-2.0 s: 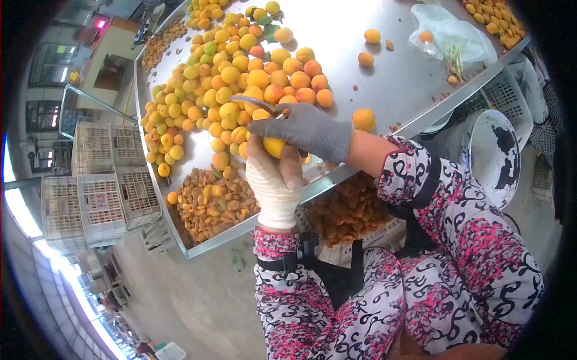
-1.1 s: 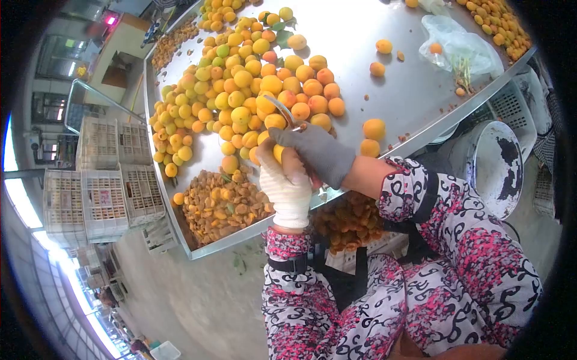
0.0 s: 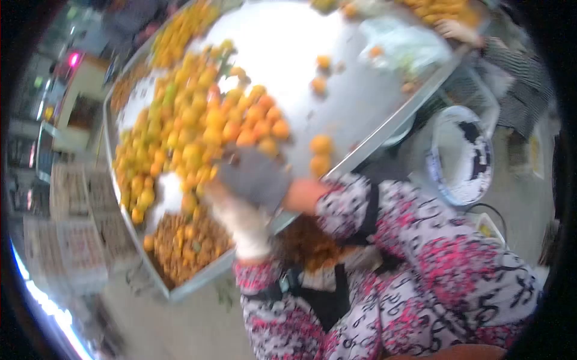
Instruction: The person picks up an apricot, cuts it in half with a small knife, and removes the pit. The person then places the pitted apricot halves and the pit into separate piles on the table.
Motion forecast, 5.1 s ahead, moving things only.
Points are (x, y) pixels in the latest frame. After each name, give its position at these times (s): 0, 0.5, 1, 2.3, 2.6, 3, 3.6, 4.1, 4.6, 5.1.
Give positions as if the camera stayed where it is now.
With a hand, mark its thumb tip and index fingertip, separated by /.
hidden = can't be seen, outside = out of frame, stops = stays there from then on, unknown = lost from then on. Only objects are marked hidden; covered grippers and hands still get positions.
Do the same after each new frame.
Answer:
small curved knife with red handle: (227, 158) (285, 230) (293, 329) (246, 150) (244, 134) (243, 148) (237, 148) (241, 147) (243, 145) (232, 177)
yellow-orange apricot: (215, 180) (273, 275) (280, 346) (239, 182) (235, 170) (240, 184) (238, 177) (236, 177) (230, 173) (194, 187)
left hand: (238, 189)/(217, 175) (278, 271)/(253, 242) (289, 340)/(257, 324) (256, 183)/(233, 165) (246, 168)/(226, 157) (248, 178)/(232, 163) (249, 175)/(227, 160) (249, 189)/(227, 163) (240, 184)/(217, 157) (200, 195)/(188, 171)
right hand: (213, 171)/(224, 169) (257, 264)/(258, 265) outside/(262, 347) (245, 179)/(243, 183) (236, 158)/(233, 168) (239, 175)/(239, 184) (231, 163)/(231, 173) (237, 168)/(231, 173) (238, 163)/(228, 169) (223, 189)/(243, 181)

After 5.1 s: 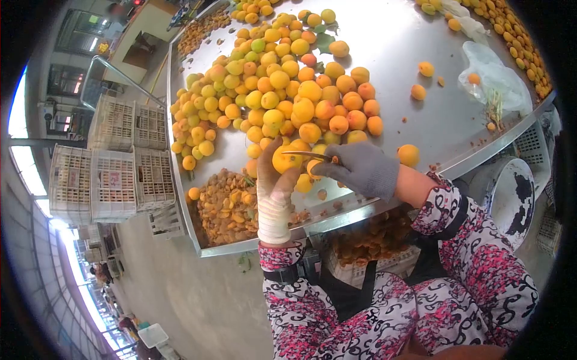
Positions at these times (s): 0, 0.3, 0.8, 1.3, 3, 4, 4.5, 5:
small curved knife with red handle: (326, 158) (324, 162) (316, 158) (319, 154) (332, 133) (334, 132) (329, 141) (334, 129)
yellow-orange apricot: (287, 159) (286, 161) (287, 150) (286, 148) (311, 161) (315, 188) (318, 170) (321, 161)
left hand: (295, 171)/(280, 139) (290, 170)/(278, 142) (264, 154)/(285, 134) (302, 153)/(279, 129) (322, 161)/(301, 143) (318, 192)/(311, 174) (335, 171)/(311, 152) (323, 168)/(315, 147)
right hand: (318, 170)/(334, 165) (317, 175)/(332, 168) (307, 170)/(322, 167) (311, 164)/(323, 158) (319, 156)/(330, 165) (332, 144)/(326, 163) (320, 164)/(312, 167) (317, 165)/(313, 147)

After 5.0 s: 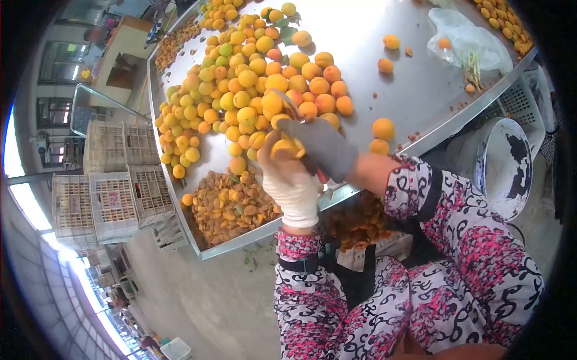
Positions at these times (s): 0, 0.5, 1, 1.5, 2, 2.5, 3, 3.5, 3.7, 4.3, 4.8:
small curved knife with red handle: (297, 117) (296, 171) (294, 133) (320, 69) (312, 97) (329, 76) (329, 75) (310, 93) (335, 72) (332, 74) (322, 80)
yellow-orange apricot: (286, 149) (253, 171) (287, 162) (293, 166) (310, 166) (311, 169) (310, 173) (306, 172) (308, 166) (305, 168) (310, 164)
left hand: (285, 156)/(278, 137) (231, 169)/(254, 148) (275, 157)/(283, 136) (276, 156)/(303, 149) (287, 154)/(308, 143) (297, 160)/(309, 149) (289, 155)/(313, 146) (298, 164)/(304, 149) (290, 153)/(309, 143) (286, 154)/(307, 147) (281, 150)/(307, 150)
right hand: (285, 154)/(279, 138) (282, 185)/(298, 178) (281, 152)/(290, 158) (290, 86)/(299, 111) (270, 110)/(272, 117) (297, 72)/(312, 105) (302, 67)/(326, 105) (276, 128)/(282, 130) (307, 64)/(325, 98) (303, 65)/(324, 101) (285, 82)/(303, 111)

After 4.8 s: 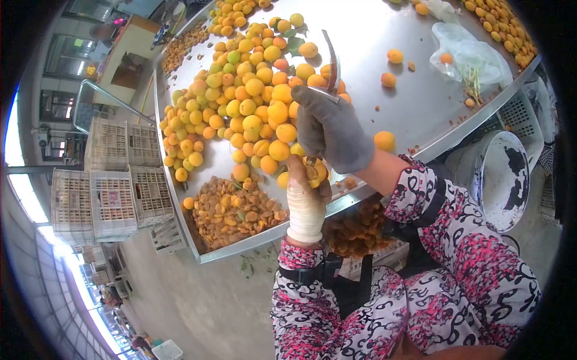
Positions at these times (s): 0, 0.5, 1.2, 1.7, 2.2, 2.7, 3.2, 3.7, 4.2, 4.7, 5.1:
small curved knife with red handle: (331, 93) (292, 143) (292, 177) (321, 217) (302, 143) (306, 133) (302, 130) (303, 141) (295, 141) (291, 137) (293, 150)
yellow-orange apricot: (314, 172) (277, 167) (260, 180) (246, 189) (299, 177) (295, 166) (291, 163) hidden hidden hidden hidden
apricot half: hidden hidden (286, 193) (321, 242) hidden hidden hidden hidden hidden hidden hidden
left hand: (287, 157)/(311, 159) (266, 168)/(271, 155) (242, 172)/(260, 161) (230, 183)/(251, 173) (294, 181)/(285, 158) (306, 167)/(290, 153) (297, 161)/(289, 151) (284, 165)/(286, 154) (290, 164)/(281, 151) (283, 164)/(278, 153) (310, 177)/(286, 158)
right hand: (297, 93)/(312, 120) (283, 164)/(276, 162) (284, 202)/(293, 200) (322, 244)/(324, 228) (291, 158)/(291, 173) (304, 163)/(292, 159) (286, 142)/(288, 143) (285, 150)/(290, 148) (280, 163)/(281, 155) (273, 160)/(278, 157) (277, 163)/(299, 161)

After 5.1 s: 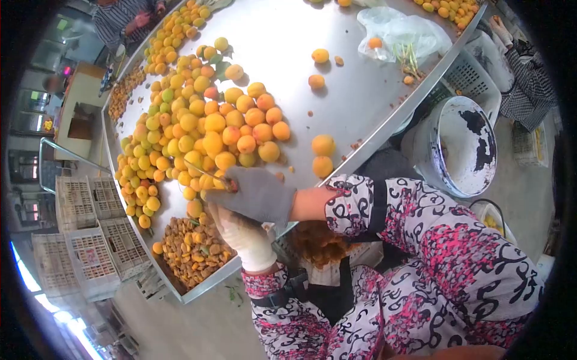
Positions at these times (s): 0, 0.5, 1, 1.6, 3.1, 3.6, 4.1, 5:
small curved knife with red handle: (225, 183) (221, 167) (233, 149) (235, 155) (245, 187) (227, 118) (222, 131) (221, 182)
small yellow apricot: (235, 209) (235, 209) (235, 209) (235, 209) (222, 209) (250, 203) (249, 200) (223, 209)
left hand: (251, 203)/(223, 191) (203, 210)/(211, 197) (207, 233)/(205, 222) (301, 238)/(305, 226) (234, 212)/(218, 195) (266, 202)/(254, 189) (259, 204)/(251, 186) (226, 219)/(220, 195)
right hand: (211, 200)/(235, 191) (209, 191)/(217, 189) (219, 171)/(243, 173) (242, 181)/(231, 170) (241, 216)/(265, 210) (205, 126)/(217, 158) (191, 150)/(201, 156) (236, 201)/(218, 194)

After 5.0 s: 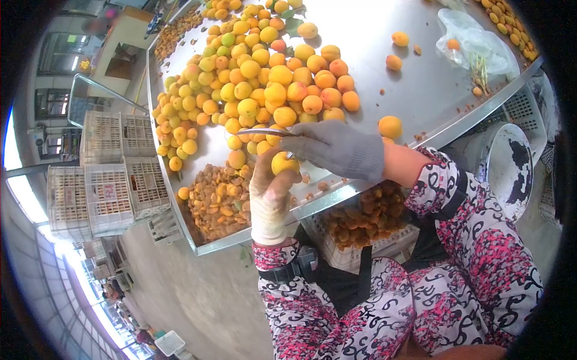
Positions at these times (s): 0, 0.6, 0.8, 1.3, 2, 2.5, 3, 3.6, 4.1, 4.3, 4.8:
small curved knife with red handle: (290, 134) (290, 138) (287, 138) (291, 144) (290, 153) (287, 149) (289, 149) (286, 149) (287, 155) (283, 153) (288, 147)
small yellow apricot: (285, 164) (286, 168) (285, 170) (285, 168) (256, 160) (260, 150) (259, 149) (261, 149) (268, 152) (269, 151) (266, 147)
left hand: (287, 175)/(281, 149) (286, 176)/(284, 152) (283, 173)/(284, 153) (287, 167)/(288, 151) (246, 168)/(252, 140) (256, 154)/(258, 134) (262, 151)/(256, 132) (268, 153)/(256, 135) (276, 154)/(261, 135) (260, 152)/(263, 138) (279, 147)/(269, 130)
right hand: (302, 158)/(283, 146) (299, 162)/(279, 146) (303, 163)/(279, 149) (286, 160)/(289, 152) (286, 167)/(303, 159) (283, 167)/(292, 159) (286, 168)/(296, 157) (284, 167)/(298, 158) (283, 169)/(296, 161) (284, 179)/(277, 169) (283, 163)/(298, 156)

